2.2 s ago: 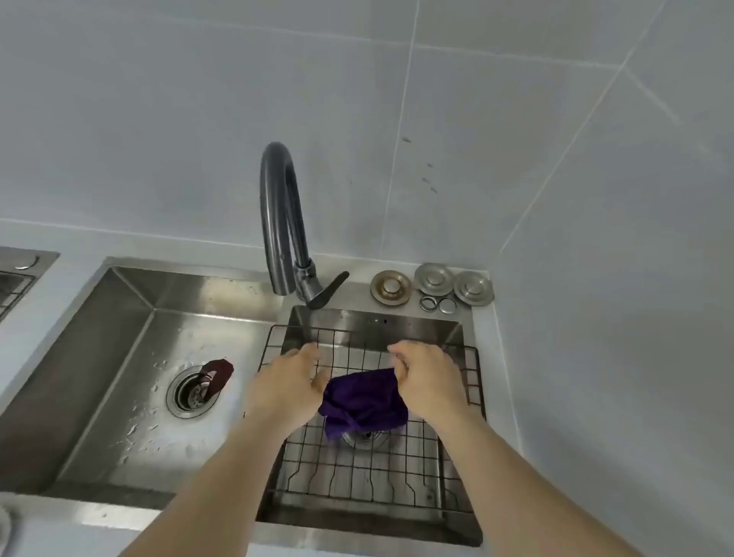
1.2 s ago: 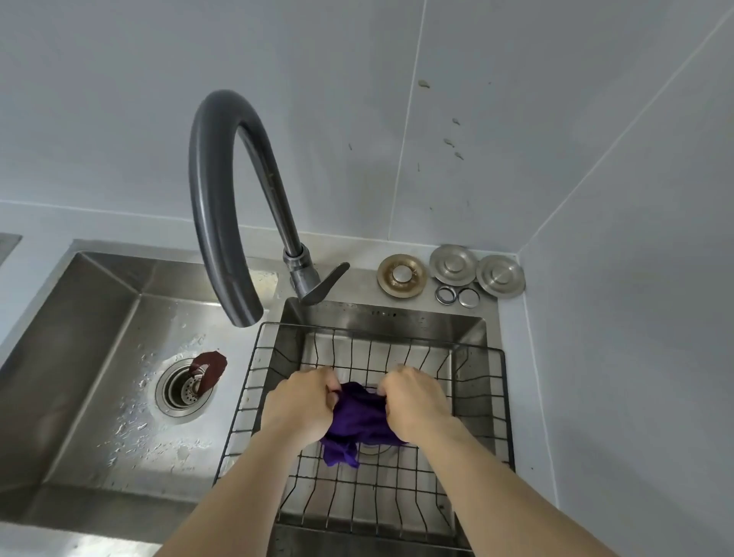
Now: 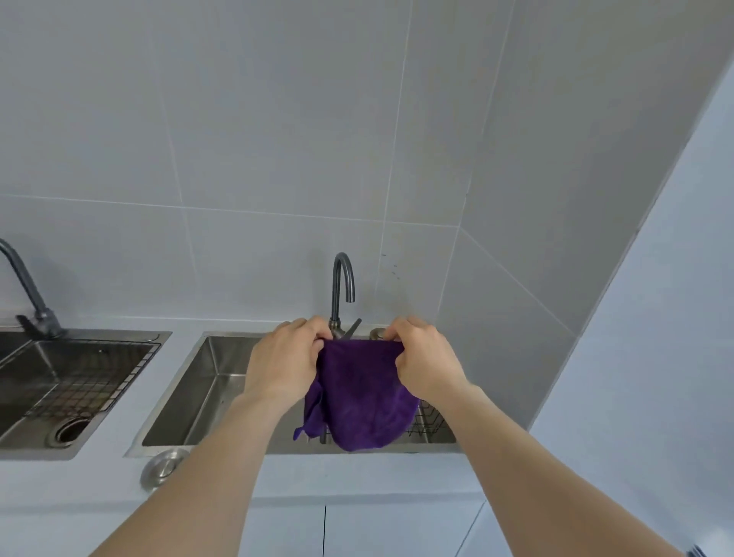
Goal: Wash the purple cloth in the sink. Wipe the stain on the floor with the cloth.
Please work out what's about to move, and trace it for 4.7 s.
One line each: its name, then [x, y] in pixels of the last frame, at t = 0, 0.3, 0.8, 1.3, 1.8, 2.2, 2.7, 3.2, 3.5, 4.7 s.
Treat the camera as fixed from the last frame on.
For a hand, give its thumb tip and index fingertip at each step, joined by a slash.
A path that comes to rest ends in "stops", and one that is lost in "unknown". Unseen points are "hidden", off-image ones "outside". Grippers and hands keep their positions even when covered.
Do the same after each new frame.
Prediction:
purple cloth: [361, 393] [369, 418] [462, 552] outside outside outside outside outside outside outside
left hand: [316, 335]/[328, 335] [315, 359]/[328, 358] [372, 472]/[390, 465] outside outside outside outside outside outside outside
right hand: [413, 357]/[390, 341] [428, 380]/[402, 366] [520, 480]/[482, 470] outside outside outside outside outside outside outside

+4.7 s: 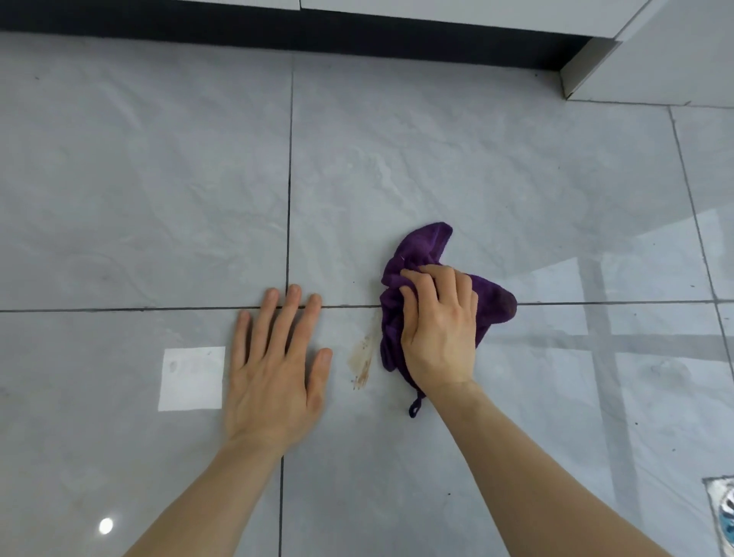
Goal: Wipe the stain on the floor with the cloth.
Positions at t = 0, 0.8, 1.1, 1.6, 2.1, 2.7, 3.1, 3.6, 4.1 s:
purple cloth: [434, 304] [391, 336] [405, 268] [455, 282] [424, 391] [398, 377] [396, 384] [376, 393] [471, 279]
right hand: [414, 287]/[411, 277] [340, 361]/[337, 317] [366, 276]/[361, 239] [419, 271]/[426, 238] [385, 394]/[385, 354] [400, 357]/[402, 354] [403, 347]/[425, 325] [337, 418]/[362, 358] [439, 279]/[495, 240]

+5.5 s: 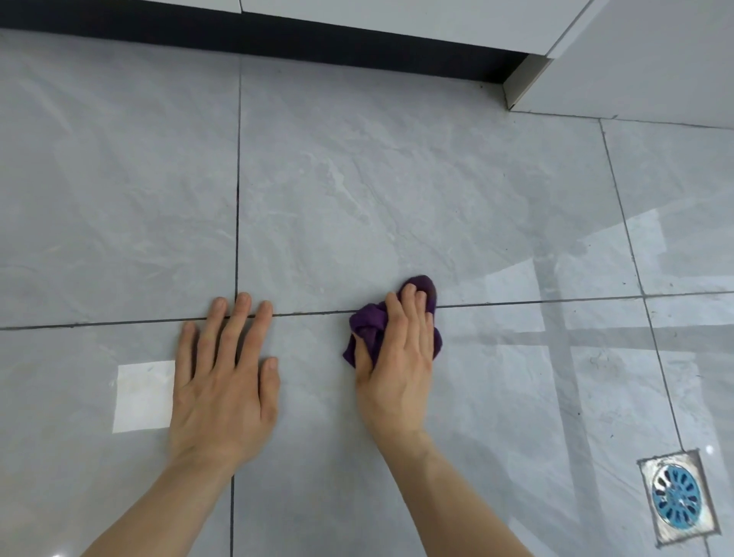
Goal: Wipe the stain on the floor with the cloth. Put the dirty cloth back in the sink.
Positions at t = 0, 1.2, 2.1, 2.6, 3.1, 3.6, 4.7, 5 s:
purple cloth: [388, 325] [413, 359] [356, 381] [347, 342] [366, 271] [391, 230] hidden hidden
left hand: [263, 358]/[254, 305] [261, 356]/[256, 305] [335, 410]/[338, 360] [315, 347]/[324, 326] [341, 265]/[340, 247] [333, 218]/[354, 181] unknown
right hand: [362, 337]/[392, 298] [398, 377]/[399, 340] [341, 409]/[352, 353] [374, 359]/[363, 334] [391, 290]/[385, 260] [426, 256]/[414, 202] unknown

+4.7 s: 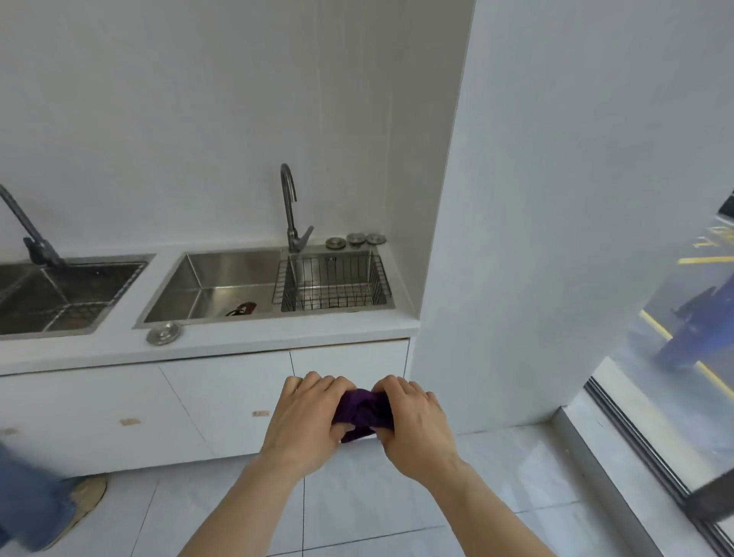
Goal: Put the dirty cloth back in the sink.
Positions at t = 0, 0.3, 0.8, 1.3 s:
purple cloth: [362, 412] [367, 363] [318, 282] [304, 248]
left hand: [354, 418]/[358, 392] [356, 374]/[360, 341] [311, 291]/[301, 266] [292, 259]/[291, 238]
right hand: [379, 422]/[375, 397] [383, 371]/[379, 342] [333, 288]/[329, 263] [323, 253]/[310, 238]

